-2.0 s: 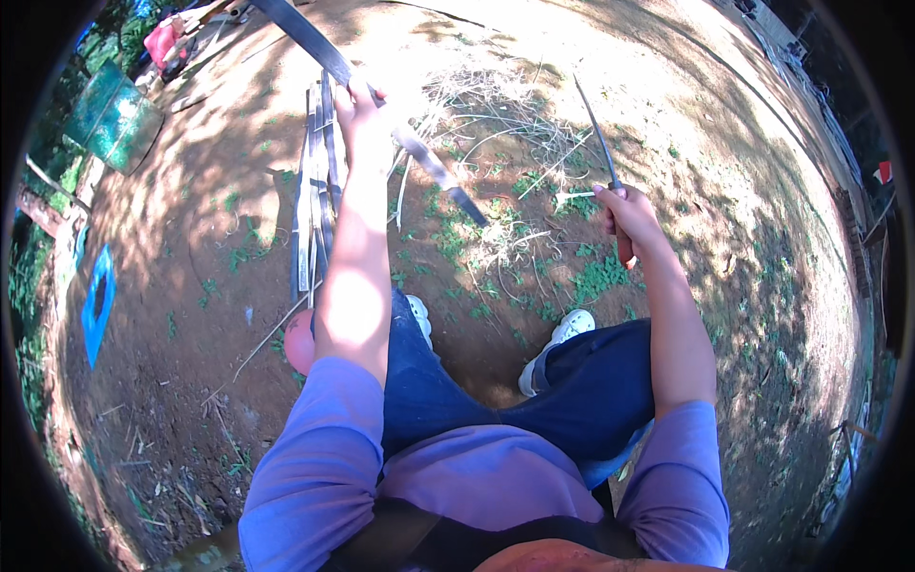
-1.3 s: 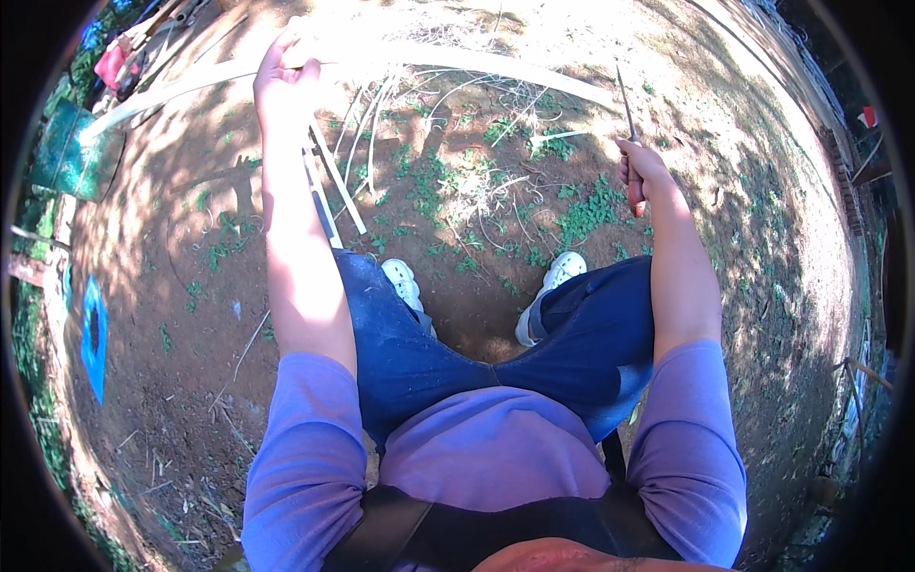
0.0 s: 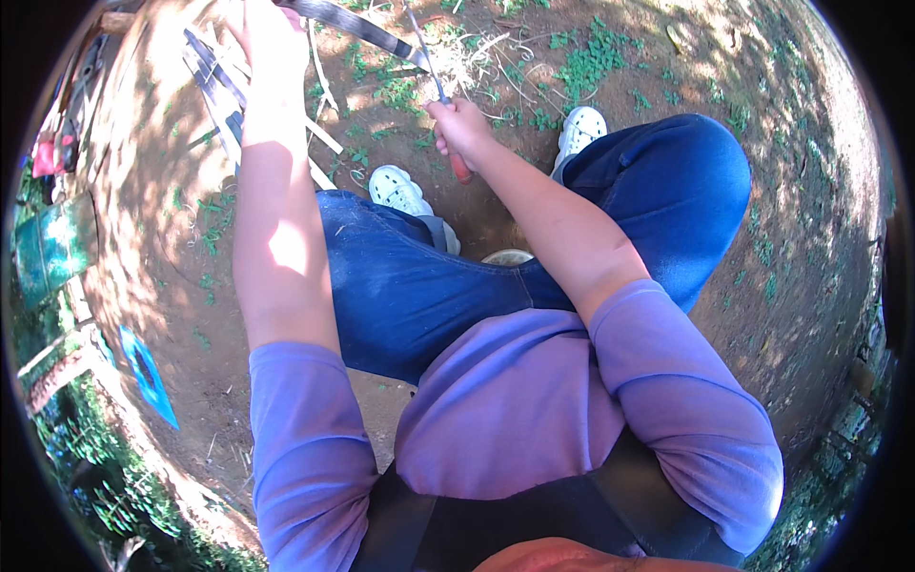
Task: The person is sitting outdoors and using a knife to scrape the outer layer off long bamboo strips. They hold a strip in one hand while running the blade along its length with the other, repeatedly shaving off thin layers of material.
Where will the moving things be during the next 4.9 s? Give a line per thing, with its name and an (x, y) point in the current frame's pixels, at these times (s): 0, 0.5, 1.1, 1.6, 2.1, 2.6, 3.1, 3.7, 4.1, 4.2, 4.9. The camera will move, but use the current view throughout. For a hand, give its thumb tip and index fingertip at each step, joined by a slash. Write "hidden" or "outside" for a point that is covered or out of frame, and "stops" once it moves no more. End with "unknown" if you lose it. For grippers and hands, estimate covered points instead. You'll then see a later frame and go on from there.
long bamboo strip: (312, 9) (300, 9) (287, 18) (282, 17) (296, 11) (293, 12) (296, 6) (265, 12) (268, 17) stops
knife with orange handle: (439, 92) (437, 105) (422, 104) (429, 103) (427, 111) (426, 99) (439, 116) (413, 117) (422, 115) (416, 118) (444, 124)
left hand: outside outside outside/(227, 9) (220, 1)/(222, 14) outside outside outside outside (248, 3)/(219, 3) outside (245, 3)/(220, 6)
right hand: (423, 104)/(434, 117) (425, 123)/(431, 132) (412, 121)/(415, 129) (418, 127)/(424, 132) (416, 129)/(422, 134) (409, 116)/(415, 124) (432, 132)/(432, 138) (405, 131)/(408, 135) (410, 129)/(411, 132) (412, 131)/(414, 135) (426, 138)/(430, 147)

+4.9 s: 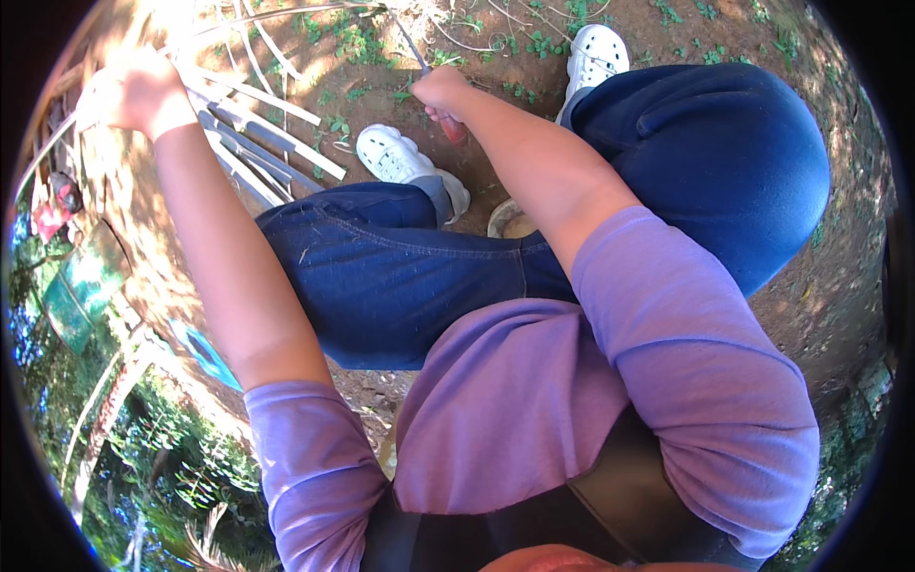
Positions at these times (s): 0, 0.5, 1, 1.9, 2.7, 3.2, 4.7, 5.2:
long bamboo strip: (174, 43) (179, 45) (164, 57) (149, 90) (100, 196) (62, 219) (54, 206) (53, 170)
knife with orange handle: (423, 67) (419, 71) (386, 73) outside (378, 70) (391, 65) (410, 67) (429, 58)
left hand: (142, 47)/(119, 64) (138, 57)/(116, 84) (140, 60)/(126, 67) (104, 117)/(105, 104) (39, 258)/(32, 222) unknown
right hand: (405, 88)/(413, 97) (413, 95)/(420, 100) (375, 91)/(377, 97) (372, 11)/(384, 14) (401, 147)/(439, 133) (419, 170)/(459, 126) (431, 137)/(454, 122) (419, 106)/(448, 107)

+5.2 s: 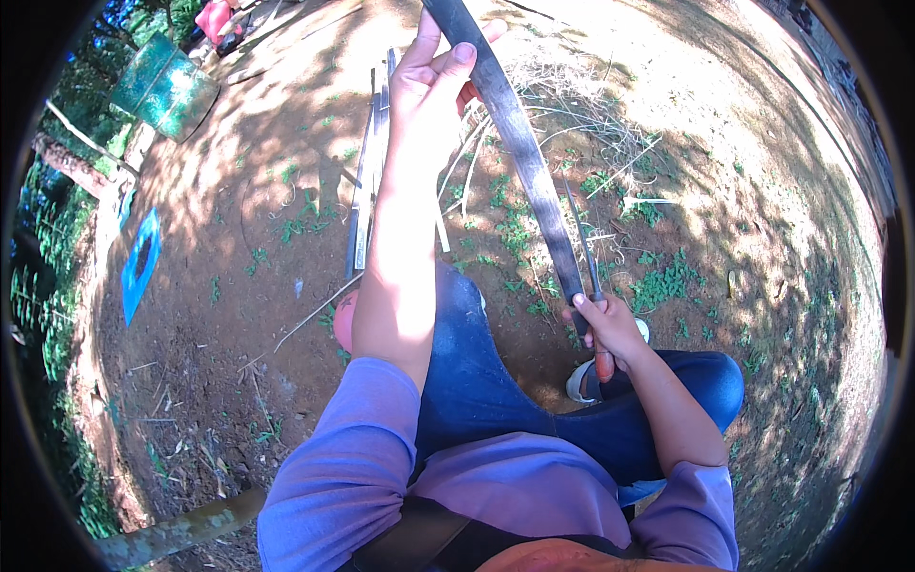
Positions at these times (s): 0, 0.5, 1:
long bamboo strip: (493, 83) (501, 78) (614, 61)
knife with orange handle: (593, 280) (592, 273) (667, 225)
left hand: (467, 45)/(437, 4) (472, 46)/(461, 3) (459, 83)/(466, 69)
right hand: (576, 297)/(575, 309) (581, 292)/(580, 306) (651, 232)/(642, 245)

